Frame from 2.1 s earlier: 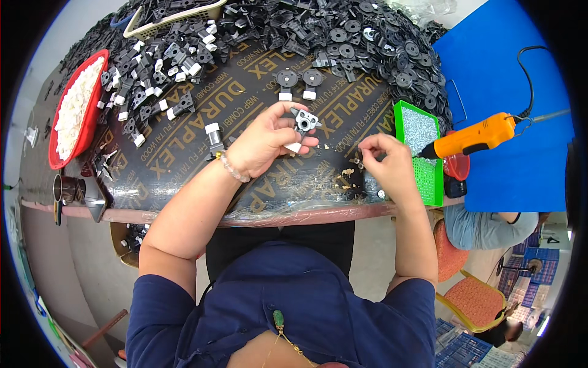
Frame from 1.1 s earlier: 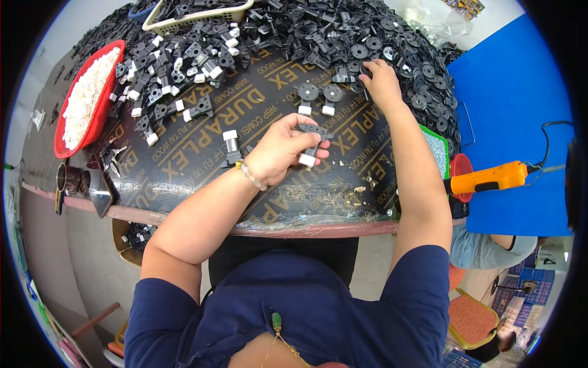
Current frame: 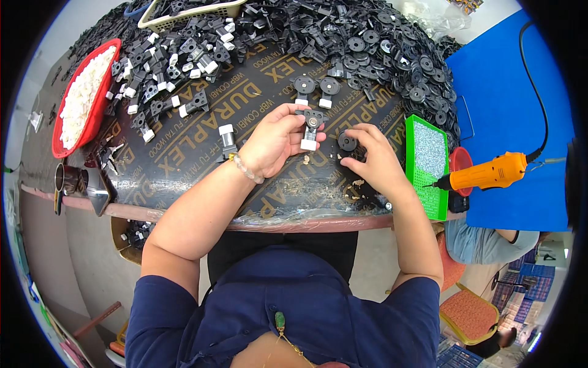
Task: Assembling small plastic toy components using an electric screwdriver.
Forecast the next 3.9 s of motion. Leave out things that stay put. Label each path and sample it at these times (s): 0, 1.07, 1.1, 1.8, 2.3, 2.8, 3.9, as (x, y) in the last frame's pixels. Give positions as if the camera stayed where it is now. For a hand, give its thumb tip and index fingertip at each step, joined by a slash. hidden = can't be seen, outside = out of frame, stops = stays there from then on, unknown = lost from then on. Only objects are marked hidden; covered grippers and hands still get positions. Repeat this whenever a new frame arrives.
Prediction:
black bracket with white tip: (311, 128) (312, 135) (312, 135) (358, 109) (351, 105) stops
black plastic disc: (347, 142) (315, 120) (315, 120) (362, 98) (356, 95) stops
black bracket with white tip: (247, 146) (247, 146) (247, 146) (273, 140) (288, 110) (317, 131) (305, 133)
left hand: (301, 116)/(311, 111) (304, 121)/(315, 111) (304, 121)/(315, 111) (274, 149)/(280, 120) (297, 127)/(295, 112) (316, 142)/(320, 113) (311, 128)/(313, 119)
right hand: (345, 161)/(350, 136) (326, 136)/(321, 98) (326, 137)/(322, 98) (365, 107)/(364, 79) (371, 168)/(373, 162) (362, 154)/(365, 151) (382, 74)/(380, 69)

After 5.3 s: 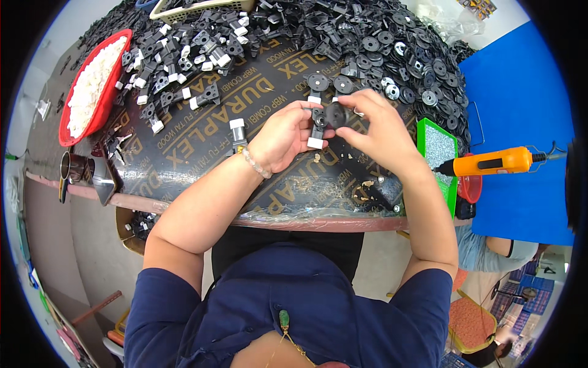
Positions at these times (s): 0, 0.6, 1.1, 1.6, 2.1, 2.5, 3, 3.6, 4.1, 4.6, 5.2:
black bracket with white tip: (318, 127) (314, 126) (289, 74) (287, 87) stops
black plastic disc: (335, 115) (317, 112) (294, 63) (288, 75) stops
black bracket with white tip: (206, 97) (206, 97) (221, 86) (240, 75) (316, 127) (330, 137) (321, 131) (317, 126) (324, 131) (325, 140) (328, 142)
black plastic disc: hidden hidden hidden hidden hidden hidden (406, 90) (385, 111) (370, 134) (332, 129) (333, 129)
left hand: (308, 111)/(321, 108) (302, 97)/(320, 101) (220, 82)/(222, 70) (251, 86)/(246, 64) (329, 125)/(324, 108) (333, 142)/(338, 121) (327, 127)/(331, 117) (324, 121)/(327, 111) (317, 117)/(331, 115) (320, 121)/(335, 117) (319, 124)/(336, 117)
right hand: (347, 131)/(346, 101) (329, 128)/(316, 99) (295, 74)/(295, 51) (348, 99)/(346, 85) (383, 178)/(384, 174) (355, 135)/(356, 133) (407, 85)/(407, 79) (388, 123)/(387, 114) (358, 145)/(363, 116) (334, 144)/(337, 113) (336, 145)/(336, 117)

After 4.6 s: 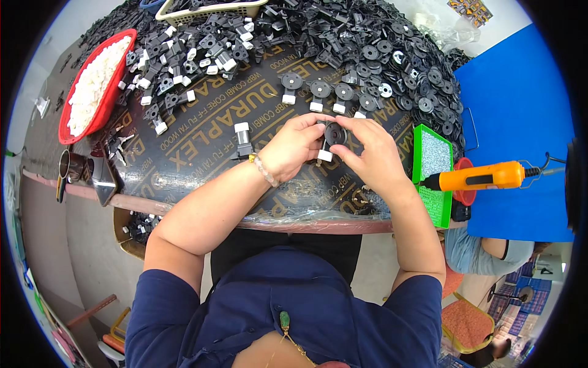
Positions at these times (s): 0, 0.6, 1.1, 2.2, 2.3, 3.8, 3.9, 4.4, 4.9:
black bracket with white tip: (328, 144) (330, 146) (380, 114) stops
black plastic disc: (334, 133) (336, 134) (385, 105) stops
black bracket with white tip: (243, 140) (243, 140) hidden (326, 135) (326, 132) (328, 128) (326, 128) (316, 130) (318, 128)
black plastic disc: hidden hidden hidden hidden hidden hidden hidden (386, 88) (357, 144)
left hand: (322, 126)/(336, 122) (321, 129)/(337, 122) (285, 110)/(291, 101) (327, 143)/(333, 117) (327, 141)/(332, 114) (326, 116)/(337, 113) (324, 115)/(336, 111) (322, 124)/(325, 116) (316, 116)/(324, 110)
right hand: (336, 148)/(340, 118) (338, 149)/(338, 123) (381, 113)/(384, 96) (391, 189)/(391, 187) (391, 185)/(391, 182) (340, 118)/(339, 116) (345, 112)/(343, 108) (386, 90)/(393, 85) (357, 146)/(359, 137)

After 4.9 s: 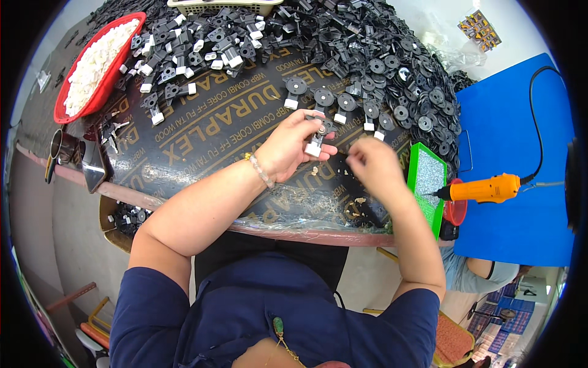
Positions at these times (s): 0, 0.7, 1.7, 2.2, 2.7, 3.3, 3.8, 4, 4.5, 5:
black bracket with white tip: (318, 136) (321, 146) (273, 87) (271, 87) stops
black plastic disc: (355, 156) (331, 136) (277, 75) (274, 75) stops
black bracket with white tip: hidden hidden hidden (232, 45) (318, 130) (336, 156) (331, 154) (324, 149) stops
black plastic disc: hidden hidden hidden hidden hidden hidden hidden (395, 121) (388, 151) (383, 152)
left hand: (318, 124)/(326, 119) (316, 124)/(330, 122) (340, 162)/(349, 121) (302, 110)/(266, 68) (319, 119)/(327, 111) (329, 142)/(341, 135) (328, 136)/(338, 137) (329, 141)/(333, 135) (329, 141)/(331, 133) (327, 138)/(328, 131)
right hand: (355, 158)/(357, 150) (330, 149)/(338, 119) (265, 82)/(272, 60) (241, 52)/(244, 35) (380, 170)/(381, 160) (361, 160)/(362, 159) (405, 114)/(402, 107) (396, 129)/(394, 118) (388, 160)/(392, 147) (385, 159)/(390, 150)

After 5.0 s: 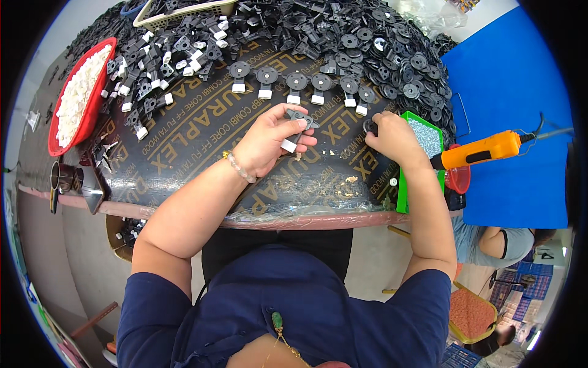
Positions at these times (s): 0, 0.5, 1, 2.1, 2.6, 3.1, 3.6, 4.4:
black bracket with white tip: (295, 130) (295, 130) (297, 131) (391, 116) (381, 113) stops
black plastic disc: (371, 127) (375, 128) (357, 132) (396, 107) hidden hidden hidden (385, 103)
black bracket with white tip: hidden hidden hidden hidden hidden hidden (245, 59) (305, 129)
left hand: (304, 121)/(306, 113) (303, 120)/(306, 114) (305, 122)/(308, 116) (298, 115)/(308, 110) (306, 120)/(316, 117) (285, 98)/(301, 99) (245, 82)/(282, 81) (300, 118)/(311, 111)
right hand: (375, 133)/(378, 124) (376, 131)/(377, 131) (354, 141)/(362, 119) (389, 112)/(390, 90) (349, 73)/(348, 48) (200, 60)/(193, 58) (256, 59)/(233, 50) (392, 178)/(390, 168)

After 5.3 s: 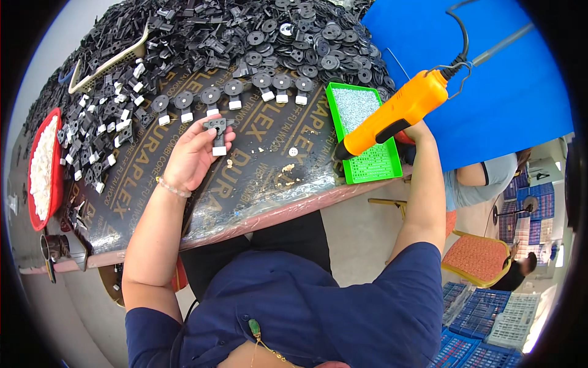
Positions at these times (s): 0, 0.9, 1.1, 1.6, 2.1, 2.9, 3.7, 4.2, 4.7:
black bracket with white tip: (217, 135) (219, 134) (221, 134) (224, 136) (235, 141) (234, 141) (218, 135) (216, 126) (218, 126)
black plastic disc: hidden hidden hidden hidden hidden hidden (263, 61) (251, 119) (248, 136)
left hand: (214, 130)/(222, 117) (214, 129)/(223, 117) (217, 129)/(224, 116) (219, 130)/(227, 117) (231, 140)/(238, 121) (233, 141)/(240, 121) (218, 125)/(222, 117) (204, 117)/(214, 109) (202, 120)/(214, 110)
right hand: (393, 119)/(392, 114) (315, 177)/(312, 166) (311, 165)/(311, 159) (310, 144)/(309, 140) (286, 144)/(283, 140) (242, 132)/(239, 126) (260, 59)/(267, 53) (249, 119)/(246, 110) (254, 148)/(245, 122)

